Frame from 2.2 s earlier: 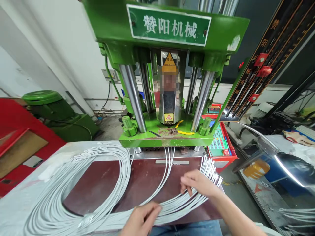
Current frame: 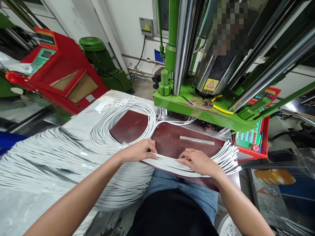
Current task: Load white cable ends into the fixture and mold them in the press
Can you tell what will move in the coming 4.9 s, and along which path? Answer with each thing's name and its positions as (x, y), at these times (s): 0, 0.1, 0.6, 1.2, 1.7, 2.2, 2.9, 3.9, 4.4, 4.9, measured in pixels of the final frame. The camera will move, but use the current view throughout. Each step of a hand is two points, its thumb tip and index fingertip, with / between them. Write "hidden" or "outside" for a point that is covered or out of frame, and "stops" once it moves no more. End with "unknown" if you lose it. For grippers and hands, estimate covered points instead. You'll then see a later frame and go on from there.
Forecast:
metal fixture bar: (197, 140) (197, 140) (197, 140) (197, 140) (197, 140) (200, 148) (201, 148) (205, 149) (202, 150) (205, 150)
bunch of four white cables: (166, 158) (167, 154) (173, 152) (205, 192) (214, 178) (207, 172) (207, 179) (199, 177) (196, 177) (199, 176)
left hand: (126, 157)/(124, 158) (126, 152)/(123, 156) (135, 159)/(136, 154) (179, 179)/(178, 187) (180, 159)/(185, 163) (175, 152)/(176, 153) (177, 156)/(177, 158) (174, 156)/(171, 160) (173, 155)/(169, 159) (171, 151)/(167, 155)
right hand: (147, 159)/(148, 160) (146, 159)/(146, 159) (148, 155)/(147, 156) (161, 155)/(160, 158) (175, 136)/(161, 148) (174, 139)/(165, 136) (169, 139)/(158, 139) (167, 136)/(160, 133) (165, 138)/(158, 136) (167, 137)/(160, 134)

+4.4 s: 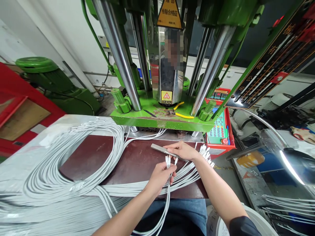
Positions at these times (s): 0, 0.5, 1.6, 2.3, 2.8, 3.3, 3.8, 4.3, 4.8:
left hand: (146, 164)/(143, 170) (142, 161)/(140, 167) (137, 160)/(137, 162) (137, 160)/(139, 161) (136, 160)/(135, 162) (132, 159)/(134, 160) (132, 159)/(133, 161) (137, 159)/(138, 163) (134, 160)/(133, 172)
right hand: (134, 150)/(130, 147) (137, 147)/(132, 145) (139, 148)/(134, 146) (138, 149)/(133, 147) (138, 150)/(134, 147) (139, 149)/(134, 147) (138, 149)/(134, 147) (140, 148)/(135, 145) (137, 156)/(134, 151)

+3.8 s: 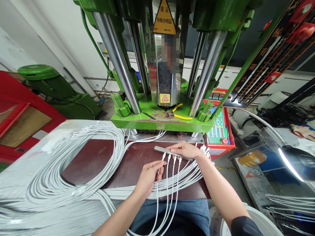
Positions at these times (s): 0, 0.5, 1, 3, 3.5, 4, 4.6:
metal fixture bar: (172, 153) (173, 152) (171, 154) (166, 164) stops
metal fixture bar: hidden hidden hidden (162, 126) (158, 162) (161, 164) (164, 165)
bunch of four white cables: (149, 140) (149, 140) (149, 140) (165, 149) (164, 193) (168, 198) (166, 206)
bunch of four white cables: (169, 180) (170, 179) (171, 182) (158, 182) stops
white plastic molding runner: hidden hidden hidden (164, 129) (160, 171) (167, 174) (168, 177)
left hand: (132, 161)/(134, 162) (137, 161)/(139, 165) (135, 162)/(134, 173) (138, 147)/(143, 151) (113, 156)/(120, 161) (119, 160)/(126, 164) (127, 162)/(131, 170)
right hand: (138, 150)/(134, 149) (140, 149)/(135, 146) (138, 157)/(134, 153) (145, 120)/(142, 125) (143, 162)/(139, 152) (144, 174)/(137, 157) (134, 181)/(129, 171)

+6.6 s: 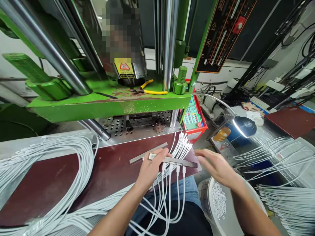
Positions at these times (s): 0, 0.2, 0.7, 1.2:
metal fixture bar: (173, 161) (160, 147) (144, 116) (136, 129)
bunch of four white cables: (171, 188) (163, 173) (149, 158) (34, 145)
left hand: (134, 147)/(138, 155) (119, 144)/(130, 147) (129, 179)/(137, 190) outside
right hand: (167, 159)/(161, 156) (131, 152)/(130, 153) (114, 129)/(120, 131) (110, 141)/(114, 139)

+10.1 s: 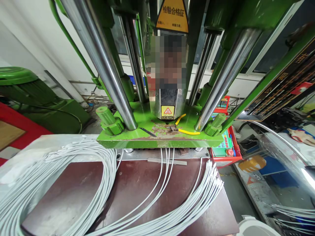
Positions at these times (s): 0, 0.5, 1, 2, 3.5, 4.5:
bunch of four white cables: (165, 172) (165, 172) (165, 172) (156, 145) (152, 160) (152, 160)

